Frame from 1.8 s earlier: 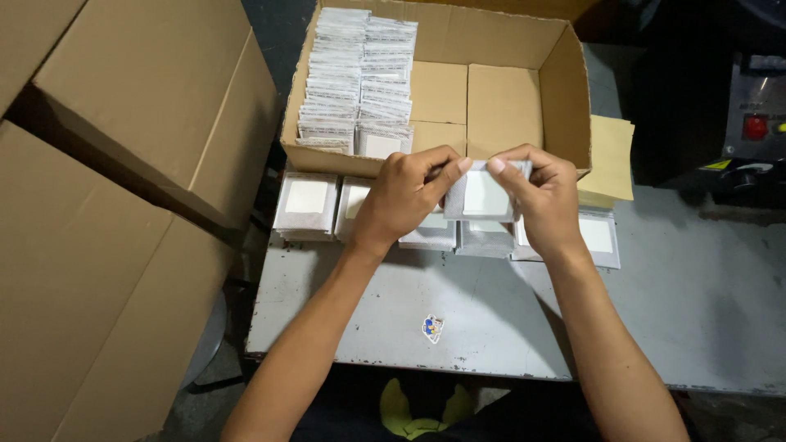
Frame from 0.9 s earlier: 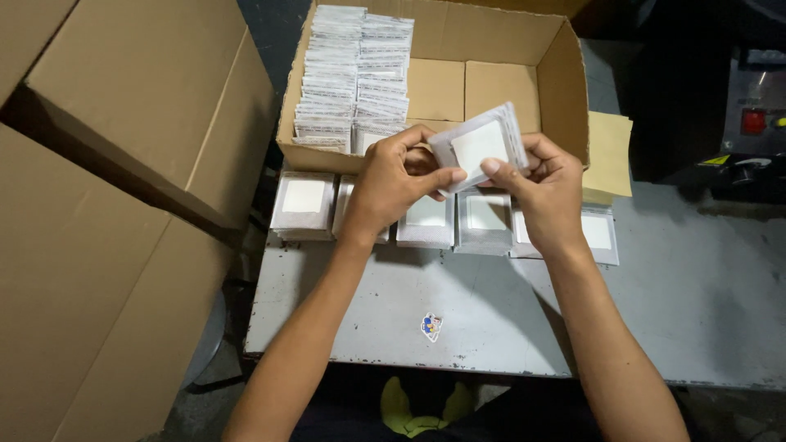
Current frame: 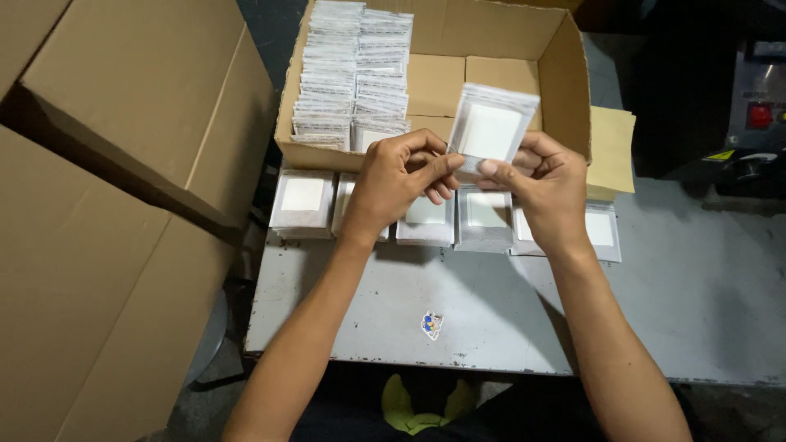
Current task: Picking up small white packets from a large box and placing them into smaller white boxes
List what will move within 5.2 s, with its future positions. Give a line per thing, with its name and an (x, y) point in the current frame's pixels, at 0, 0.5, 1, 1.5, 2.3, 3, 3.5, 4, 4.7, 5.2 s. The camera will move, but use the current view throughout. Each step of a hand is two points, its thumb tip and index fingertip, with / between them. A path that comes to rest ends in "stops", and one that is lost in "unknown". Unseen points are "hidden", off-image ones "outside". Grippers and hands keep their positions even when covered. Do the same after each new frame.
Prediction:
small white packet: (491, 130) (478, 186) (479, 192) (478, 195) (474, 179) (494, 175) (477, 153) (469, 151) (504, 151) (496, 213)
left hand: (461, 161)/(453, 166) (459, 163)/(458, 145) (468, 163)/(469, 158) (469, 170)/(469, 169) (467, 169)/(460, 160) (476, 170)/(473, 131) (461, 160)/(452, 146) (453, 152)/(444, 134) (468, 176)/(453, 122) (443, 194)/(441, 189)
right hand: (483, 164)/(495, 135) (480, 171)/(485, 168) (483, 165)/(505, 126) (482, 161)/(504, 127) (480, 175)/(500, 121) (479, 183)/(494, 162) (477, 166)/(489, 139) (481, 167)/(491, 138) (520, 147)/(528, 139) (512, 206)/(506, 204)

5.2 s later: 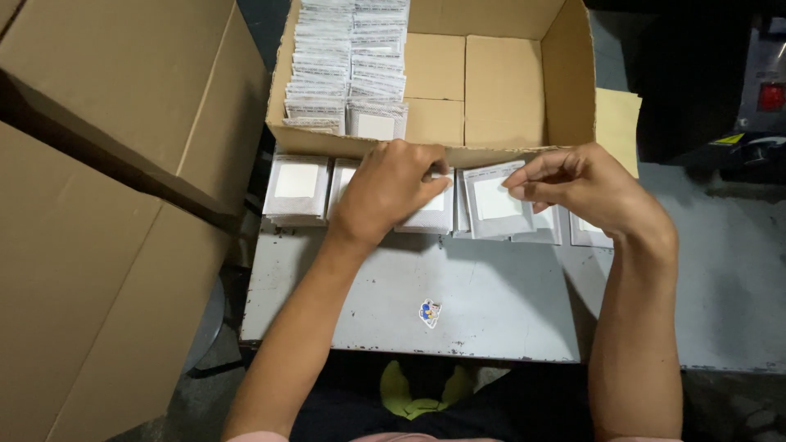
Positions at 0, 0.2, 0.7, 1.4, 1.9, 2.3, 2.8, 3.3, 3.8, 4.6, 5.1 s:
small white packet: (376, 125) (376, 125) (376, 125) (376, 125) (376, 125) (376, 125) (345, 129) (345, 79) (413, 136) (474, 156) (488, 159)
left hand: (443, 179)/(440, 173) (445, 183)/(440, 178) (452, 178)/(435, 163) (369, 98)/(371, 82) (342, 107)/(354, 95) (338, 108)/(353, 96) (342, 113)/(352, 95) (344, 100)/(342, 64) (430, 121)/(427, 101) (474, 167)/(463, 158) (478, 169)/(473, 166)
right hand: (514, 191)/(508, 189) (508, 193)/(501, 186) (511, 177)/(516, 173) (492, 179)/(498, 171) (488, 130)/(479, 117) (408, 113)/(404, 97) (405, 118)/(400, 118) (424, 64)/(424, 62) (495, 100)/(488, 97) (500, 133)/(502, 122) (520, 116)/(515, 120)

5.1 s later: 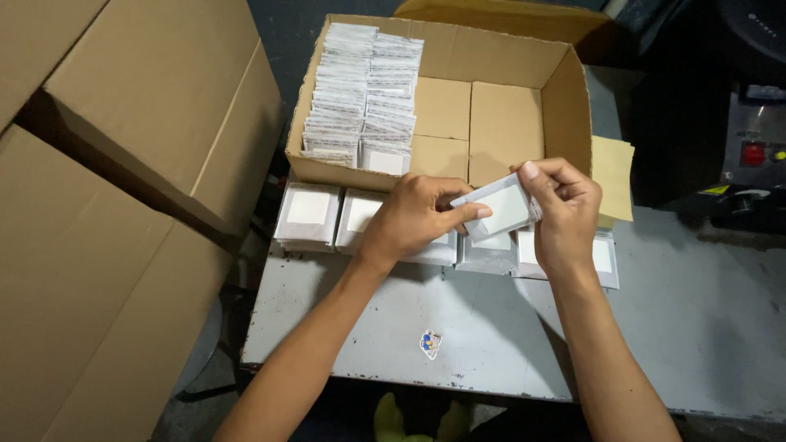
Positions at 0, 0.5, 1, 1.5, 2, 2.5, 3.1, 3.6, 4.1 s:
small white packet: (497, 207) (489, 189) (496, 161) (485, 157) (497, 173) (509, 193) (485, 208) stops
left hand: (483, 209)/(479, 207) (474, 176)/(473, 178) (482, 198)/(475, 177) (467, 183)/(462, 168) (473, 184)/(473, 195) (462, 175)/(474, 166) (473, 195)/(470, 158) (466, 172)/(465, 190) (476, 190)/(471, 191)
right hand: (522, 163)/(518, 166) (488, 186)/(501, 183) (509, 172)/(513, 159) (501, 175)/(497, 160) (494, 184)/(507, 168) (492, 196)/(512, 185) (492, 193)/(499, 175) (483, 195)/(485, 179) (494, 185)/(507, 159)

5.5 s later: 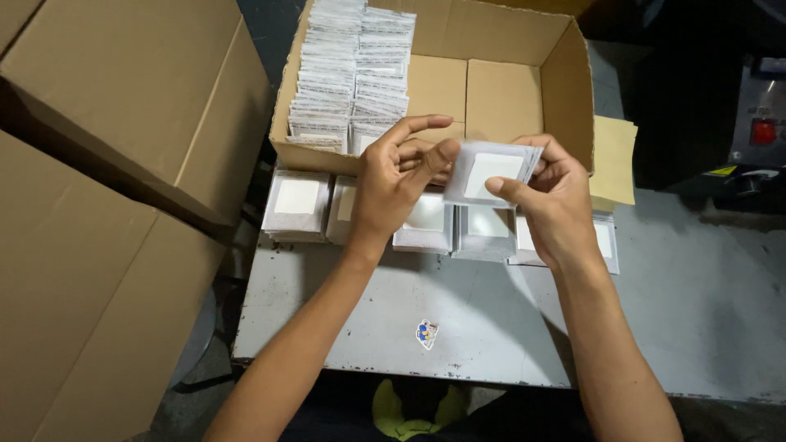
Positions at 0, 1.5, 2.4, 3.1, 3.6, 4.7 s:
small white packet: (493, 174) (485, 153) (499, 210) (493, 218) (482, 225) (482, 225)
left hand: (458, 148)/(449, 120) (470, 187)/(457, 140) (454, 181)/(440, 183) (452, 207)/(453, 191) (455, 210)/(437, 193) (401, 133)/(417, 127)
right hand: (489, 184)/(509, 151) (503, 159)/(520, 127) (517, 204)/(519, 197) (511, 213)/(532, 205) (492, 256)/(497, 221) (535, 163)/(529, 162)

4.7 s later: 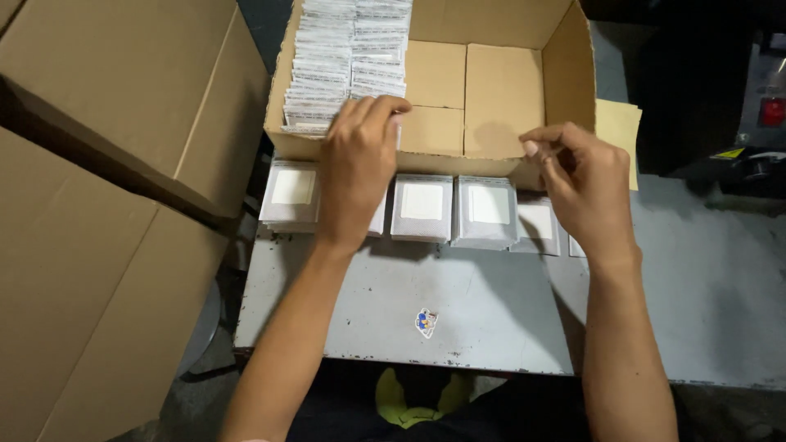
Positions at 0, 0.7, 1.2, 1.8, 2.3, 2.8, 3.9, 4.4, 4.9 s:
small white packet: hidden hidden hidden hidden (310, 139) (313, 129) (444, 195) (459, 160) (453, 158)
left hand: (393, 120)/(409, 113) (357, 100)/(354, 118) (352, 124)/(361, 118) (309, 68)/(327, 69) (300, 69)/(316, 66) (298, 55)/(300, 59) (424, 168)/(429, 177) (437, 188)/(426, 155) (413, 160)/(427, 174)
right hand: (531, 148)/(525, 146) (519, 157)/(527, 138) (530, 167)/(537, 140) (498, 161)/(499, 138) (334, 141)/(334, 138) (317, 108)/(324, 121) (483, 165)/(479, 165) (457, 195)/(481, 152) (475, 178)/(474, 161)

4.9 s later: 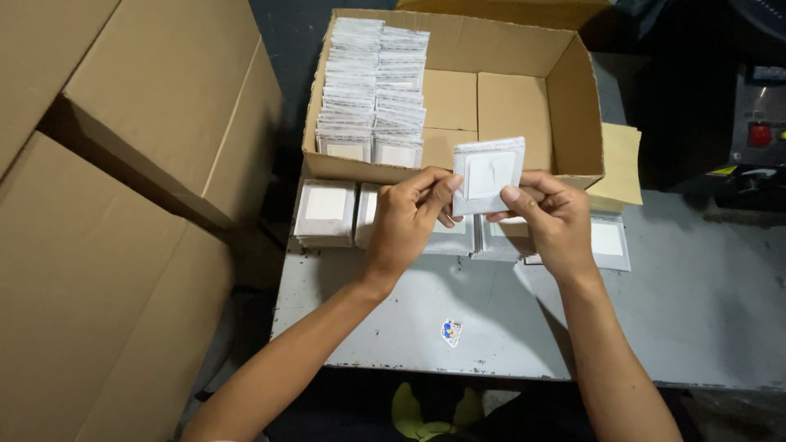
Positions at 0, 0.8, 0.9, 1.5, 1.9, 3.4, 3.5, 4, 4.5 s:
small white packet: (488, 176) (484, 220) (481, 223) (476, 217) (493, 204) (476, 189) (482, 198) (493, 224) (483, 204)
left hand: (455, 178)/(465, 190) (469, 194)/(465, 190) (469, 191)/(462, 195) (464, 187)/(456, 196) (462, 177)/(457, 176) (468, 187)/(459, 186) (473, 196)/(467, 194) (475, 201)/(481, 212) (478, 198)/(471, 184)
right hand: (505, 193)/(502, 178) (492, 202)/(509, 168) (492, 200)/(504, 167) (476, 214)/(492, 162) (485, 215)/(501, 159) (502, 194)/(491, 189) (501, 188)/(494, 185) (494, 195)/(497, 194) (490, 200)/(496, 191)

